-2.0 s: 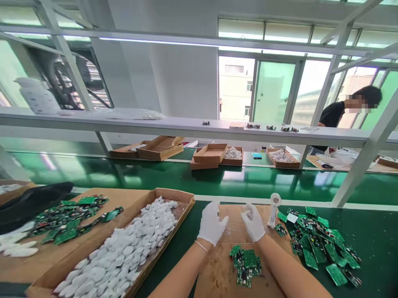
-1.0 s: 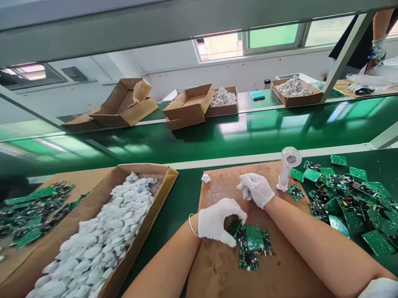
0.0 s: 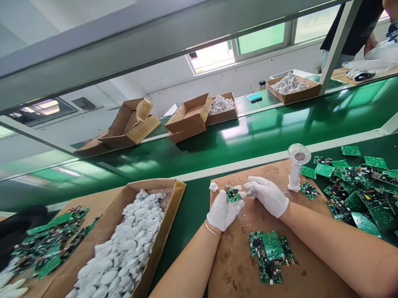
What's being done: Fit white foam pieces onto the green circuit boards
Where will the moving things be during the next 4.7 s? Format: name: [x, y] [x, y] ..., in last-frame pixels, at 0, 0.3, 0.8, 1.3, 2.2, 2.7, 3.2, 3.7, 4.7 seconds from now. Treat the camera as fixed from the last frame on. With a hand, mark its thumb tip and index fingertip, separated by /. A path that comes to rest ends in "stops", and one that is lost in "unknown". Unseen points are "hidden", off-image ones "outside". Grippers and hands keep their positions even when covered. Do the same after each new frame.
small green circuit board: [233, 195] [235, 195] [238, 193] [234, 193] [236, 191] [237, 193] [239, 196] [245, 203] [227, 190]
left hand: [223, 189]/[237, 188] [231, 193]/[238, 186] [246, 201]/[240, 184] [241, 197]/[235, 184] [244, 199]/[236, 184] [243, 200]/[235, 184] [235, 199]/[239, 184] [245, 215]/[245, 192] [219, 184]/[227, 178]
right hand: [251, 181]/[249, 180] [248, 183]/[251, 179] [248, 187]/[249, 182] [246, 194]/[247, 186] [254, 182]/[251, 177] [247, 188]/[248, 184] [244, 197]/[248, 202] [249, 207]/[243, 205] [247, 200]/[245, 190]

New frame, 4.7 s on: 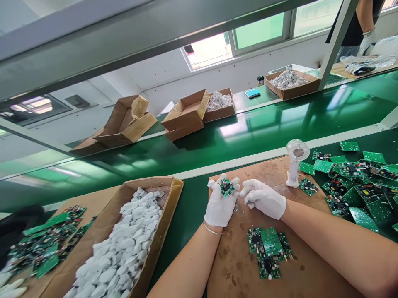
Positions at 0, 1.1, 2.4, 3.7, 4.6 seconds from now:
small green circuit board: [226, 187] [231, 187] [242, 191] [251, 194] [249, 202]
left hand: [218, 182]/[226, 176] [236, 189]/[232, 177] [248, 202]/[243, 180] [249, 206]/[249, 189] [249, 211]/[247, 188]
right hand: [246, 197]/[244, 187] [251, 179]/[248, 175] [246, 189]/[243, 188] [243, 205]/[248, 201] [255, 203]/[244, 197]

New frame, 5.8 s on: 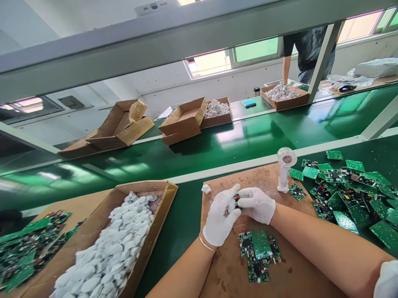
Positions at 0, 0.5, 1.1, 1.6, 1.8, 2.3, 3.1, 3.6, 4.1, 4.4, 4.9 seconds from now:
left hand: [240, 209]/[237, 186] [239, 211]/[229, 189] [237, 215]/[228, 188] [236, 206]/[230, 190] [239, 207]/[231, 188] [238, 217]/[230, 187] [236, 214]/[232, 186] [238, 205]/[236, 187] [239, 207]/[243, 196] [239, 209]/[244, 198] [242, 209]/[245, 194]
right hand: [237, 204]/[234, 203] [241, 202]/[235, 206] [242, 197]/[234, 203] [235, 195]/[232, 199] [235, 198]/[234, 200] [233, 208]/[232, 210] [233, 205]/[232, 206] [230, 213]/[237, 203] [229, 211]/[233, 205] [231, 212]/[232, 209] [232, 205]/[237, 212]

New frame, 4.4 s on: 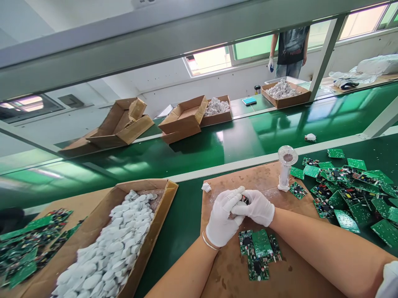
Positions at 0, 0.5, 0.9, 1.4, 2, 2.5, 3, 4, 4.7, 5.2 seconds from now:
small green circuit board: [244, 199] [243, 200] [235, 199] [235, 202] [234, 201] [235, 202] [234, 204] [232, 204] [228, 201] [232, 200]
left hand: [240, 207]/[244, 196] [242, 207]/[245, 192] [240, 209]/[236, 185] [243, 212]/[237, 187] [245, 212]/[230, 181] [246, 210]/[238, 186] [234, 204]/[234, 190] [244, 214]/[235, 195] [238, 211]/[231, 191] [241, 209]/[235, 191]
right hand: [231, 211]/[232, 208] [232, 203]/[237, 211] [238, 199]/[233, 204] [236, 207]/[234, 208] [236, 210]/[234, 207] [235, 206]/[237, 208] [226, 208]/[230, 204] [232, 199]/[237, 209] [233, 199]/[234, 206] [233, 204]/[234, 198]

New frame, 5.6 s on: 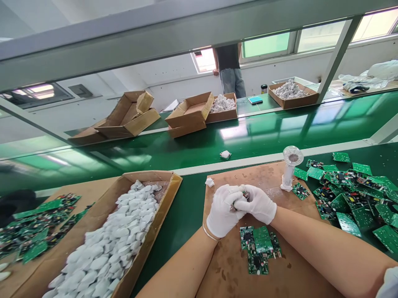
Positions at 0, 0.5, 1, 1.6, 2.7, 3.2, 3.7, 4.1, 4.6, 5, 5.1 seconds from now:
small green circuit board: [239, 199] [240, 201] [238, 199] [239, 199] [236, 203] [234, 201] [230, 193] [226, 174] [222, 156] stops
white foam piece: [238, 201] [239, 201] [239, 200] [239, 202] [238, 203] [237, 200] [233, 190] [227, 172] [221, 155] stops
left hand: [244, 202]/[244, 196] [246, 205]/[245, 198] [244, 205]/[239, 195] [247, 207]/[240, 195] [249, 211]/[242, 193] [248, 208]/[242, 188] [239, 193]/[235, 183] [233, 152]/[228, 150] [218, 177]/[213, 168] [235, 193]/[231, 180] [241, 202]/[235, 182]
right hand: [233, 205]/[236, 200] [236, 205]/[237, 202] [235, 206]/[236, 199] [234, 205]/[240, 202] [238, 195]/[243, 200] [237, 197]/[241, 203] unknown

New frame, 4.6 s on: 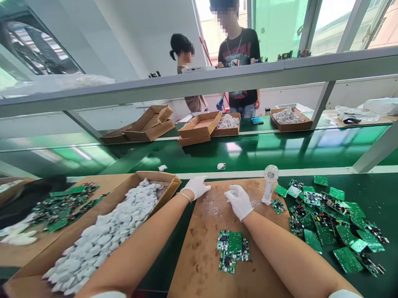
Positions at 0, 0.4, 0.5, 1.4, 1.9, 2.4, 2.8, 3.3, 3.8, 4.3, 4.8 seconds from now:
small green circuit board: [223, 240] [223, 240] [223, 240] [218, 218] [216, 197] [213, 198] [213, 193] [214, 190] [212, 194] [213, 202] [213, 206]
left hand: [211, 184]/[208, 176] [220, 199]/[220, 188] [224, 207]/[222, 190] [218, 225]/[225, 212] [215, 201]/[219, 192] [216, 199]/[214, 192] [214, 199]/[212, 186] [209, 191]/[216, 187] [209, 197]/[211, 188] [218, 211]/[220, 191] [222, 213]/[223, 191]
right hand: [226, 193]/[229, 187] [221, 197]/[224, 188] [223, 195]/[224, 189] [223, 193]/[227, 189] [225, 190]/[230, 188] [224, 193]/[229, 190] [225, 193]/[227, 191] [228, 190]/[229, 189] [225, 193]/[227, 189] [219, 199]/[221, 197] [218, 203]/[223, 205]

